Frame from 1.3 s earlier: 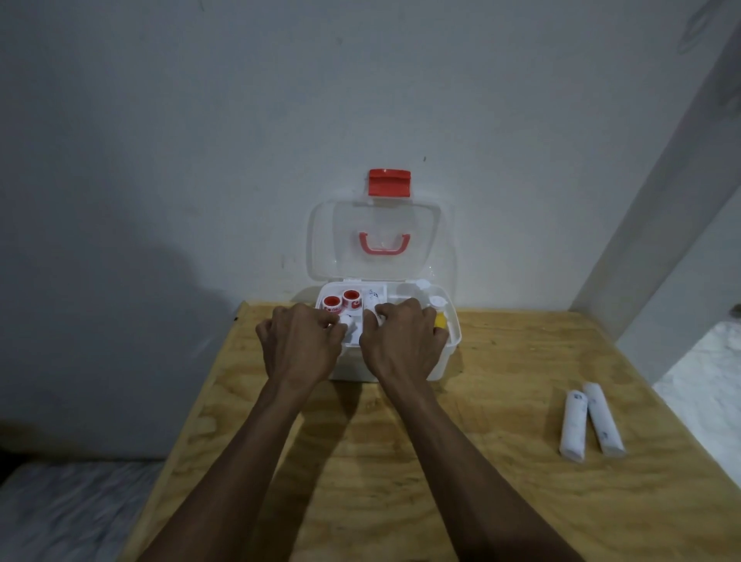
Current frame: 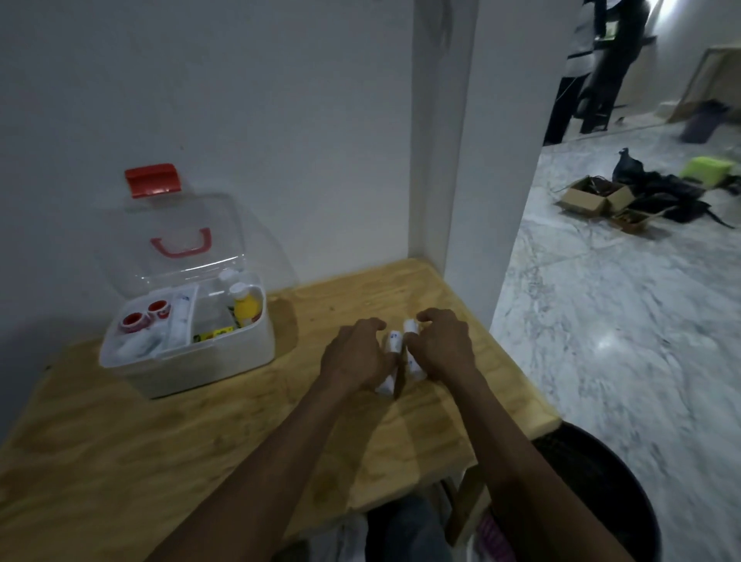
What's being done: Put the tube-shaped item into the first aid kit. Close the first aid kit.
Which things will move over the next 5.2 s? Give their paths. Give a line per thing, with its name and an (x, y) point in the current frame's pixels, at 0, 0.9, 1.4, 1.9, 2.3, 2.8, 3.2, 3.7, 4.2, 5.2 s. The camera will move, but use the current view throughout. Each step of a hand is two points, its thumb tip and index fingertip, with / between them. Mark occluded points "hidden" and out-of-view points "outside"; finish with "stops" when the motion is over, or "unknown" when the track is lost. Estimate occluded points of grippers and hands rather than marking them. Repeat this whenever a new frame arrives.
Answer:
white tube-shaped roll: (390, 363) (317, 336) (163, 301) (211, 314) (228, 323) (227, 322) (213, 319) stops
white tube-shaped roll: (413, 350) (360, 322) (235, 285) (242, 308) (252, 318) (252, 316) (254, 316) (254, 316) (254, 316) hidden
clear first aid kit lid with red handle and latch: (176, 241) (176, 241) (176, 241) (176, 241) (176, 241) (176, 241) (176, 241) (176, 241) (174, 241) (189, 304)
left hand: (402, 345)/(384, 319) (325, 318)/(312, 294) (174, 285)/(145, 268) (223, 311)/(212, 300) (232, 315)/(227, 306) (229, 314)/(221, 292) (185, 286)/(169, 266) (78, 230)/(61, 234) (53, 217)/(82, 235) (120, 321)/(104, 303)
right hand: (410, 326)/(421, 314) (361, 295)/(366, 282) (232, 264)/(237, 251) (232, 299)/(234, 289) (244, 305)/(249, 299) (239, 306)/(243, 289) (233, 277)/(241, 257) (207, 193)/(237, 180) (226, 186)/(237, 189) (211, 294)/(230, 269)

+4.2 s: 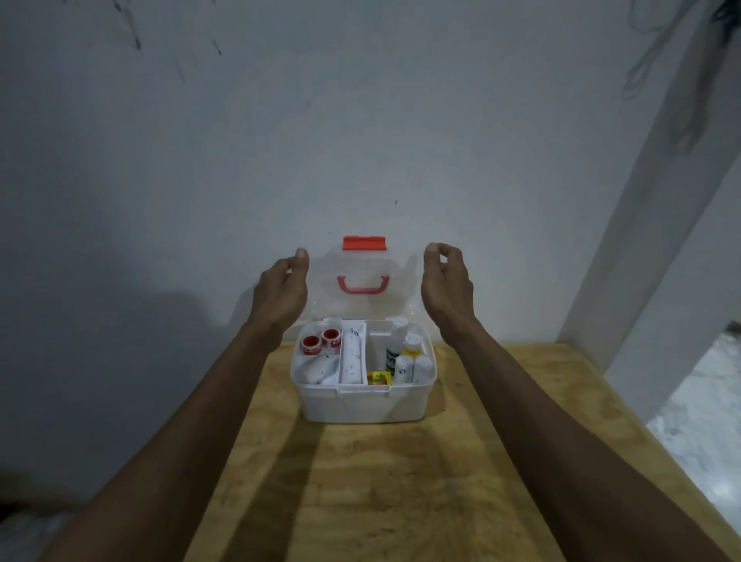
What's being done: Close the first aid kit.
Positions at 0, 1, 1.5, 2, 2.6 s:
clear first aid kit lid with red handle and latch: (364, 280) (364, 343) (364, 349) (365, 349) (357, 329)
left hand: (301, 247)/(300, 261) (326, 350)/(306, 325) (368, 391)/(310, 328) (358, 383)/(312, 329) (346, 354)/(312, 309)
right hand: (438, 247)/(436, 248) (406, 344)/(414, 321) (370, 384)/(405, 326) (373, 384)/(411, 328) (364, 352)/(397, 307)

